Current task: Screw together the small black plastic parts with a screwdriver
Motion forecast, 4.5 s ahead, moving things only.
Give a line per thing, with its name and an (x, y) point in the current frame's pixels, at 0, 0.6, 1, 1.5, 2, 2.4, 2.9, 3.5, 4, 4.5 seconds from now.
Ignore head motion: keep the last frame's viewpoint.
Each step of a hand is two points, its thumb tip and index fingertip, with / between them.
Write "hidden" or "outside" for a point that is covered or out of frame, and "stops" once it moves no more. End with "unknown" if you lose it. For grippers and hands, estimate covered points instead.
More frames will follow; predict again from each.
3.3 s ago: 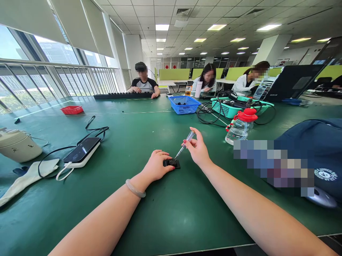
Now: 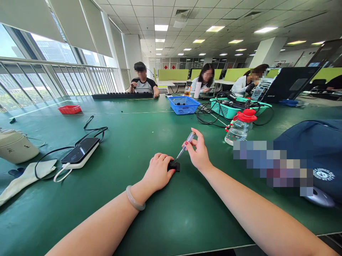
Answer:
clear-handled screwdriver: (185, 145) (185, 146) (185, 147) (180, 149) (184, 148) (175, 156) (183, 149) (179, 152) (183, 146) (182, 147)
right hand: (185, 142)/(190, 130) (184, 141)/(189, 130) (185, 140)/(190, 132) (179, 149)/(179, 137) (185, 139)/(190, 133) (175, 157)/(171, 150) (184, 140)/(189, 134) (179, 151)/(178, 140) (182, 143)/(185, 132) (181, 144)/(185, 134)

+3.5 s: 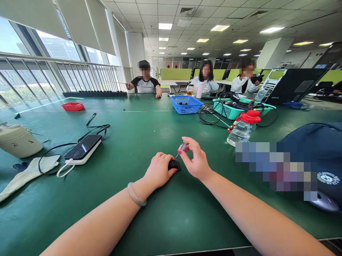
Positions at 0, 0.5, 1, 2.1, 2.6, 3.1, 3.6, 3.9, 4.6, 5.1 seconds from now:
right hand: (181, 150)/(180, 139) (184, 142)/(188, 131) (184, 143)/(187, 133) (183, 148)/(183, 133) (183, 146)/(184, 132) (185, 142)/(190, 132) (184, 151)/(183, 138) (183, 150)/(183, 138) (184, 148)/(184, 135) (185, 144)/(187, 132)

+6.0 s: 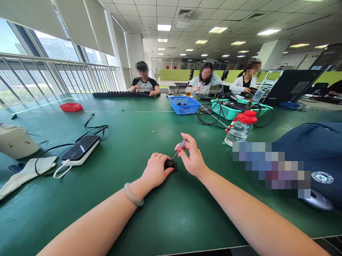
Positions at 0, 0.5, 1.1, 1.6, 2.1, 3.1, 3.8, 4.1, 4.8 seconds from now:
right hand: (179, 149)/(180, 135) (179, 146)/(183, 132) (182, 145)/(185, 132) (182, 142)/(188, 133) (176, 154)/(172, 143) (177, 150)/(177, 135) (181, 143)/(188, 134) (178, 152)/(178, 138) (181, 148)/(183, 133)

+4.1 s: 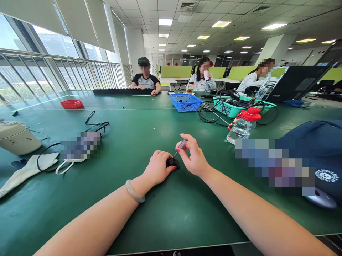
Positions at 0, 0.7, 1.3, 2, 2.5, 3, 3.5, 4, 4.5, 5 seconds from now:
right hand: (179, 149)/(180, 135) (182, 145)/(184, 130) (182, 146)/(185, 130) (180, 143)/(186, 131) (182, 144)/(186, 128) (182, 142)/(188, 133) (180, 144)/(185, 134) (184, 146)/(186, 131) (178, 151)/(174, 145) (185, 142)/(185, 133)

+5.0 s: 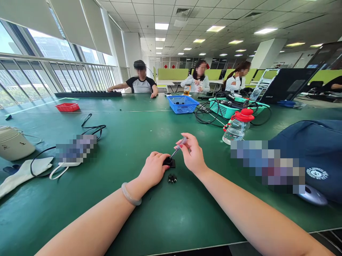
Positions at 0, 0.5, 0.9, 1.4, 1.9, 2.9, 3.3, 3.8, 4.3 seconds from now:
clear-handled screwdriver: (178, 147) (176, 151) (176, 150) (171, 155) (183, 145) (178, 148) (185, 145) (185, 148) (185, 150)
black plastic switch plate: (168, 163) (168, 163) (169, 163) (168, 165) (169, 163) (170, 159) (158, 157) (157, 169) (155, 186)
left hand: (167, 166)/(171, 157) (167, 166)/(171, 157) (168, 167)/(171, 157) (169, 167)/(168, 162) (168, 167)/(171, 158) (166, 161)/(171, 152) (156, 159)/(161, 153) (176, 172)/(175, 158) (154, 189)/(160, 183)
right hand: (181, 144)/(181, 135) (179, 150)/(175, 145) (176, 151)/(174, 140) (170, 158)/(167, 151) (185, 141)/(187, 132) (180, 148)/(178, 138) (187, 141)/(189, 131) unknown

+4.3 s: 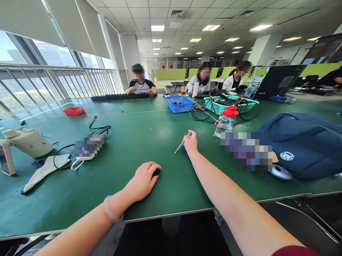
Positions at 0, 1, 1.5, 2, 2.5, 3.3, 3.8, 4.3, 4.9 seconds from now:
black plastic switch plate: (156, 172) (87, 170) (88, 169) (88, 169) (88, 170) (87, 173) (87, 170) (83, 177) (154, 158)
left hand: (156, 175)/(160, 170) (75, 168)/(77, 167) (80, 158)/(88, 158) unknown

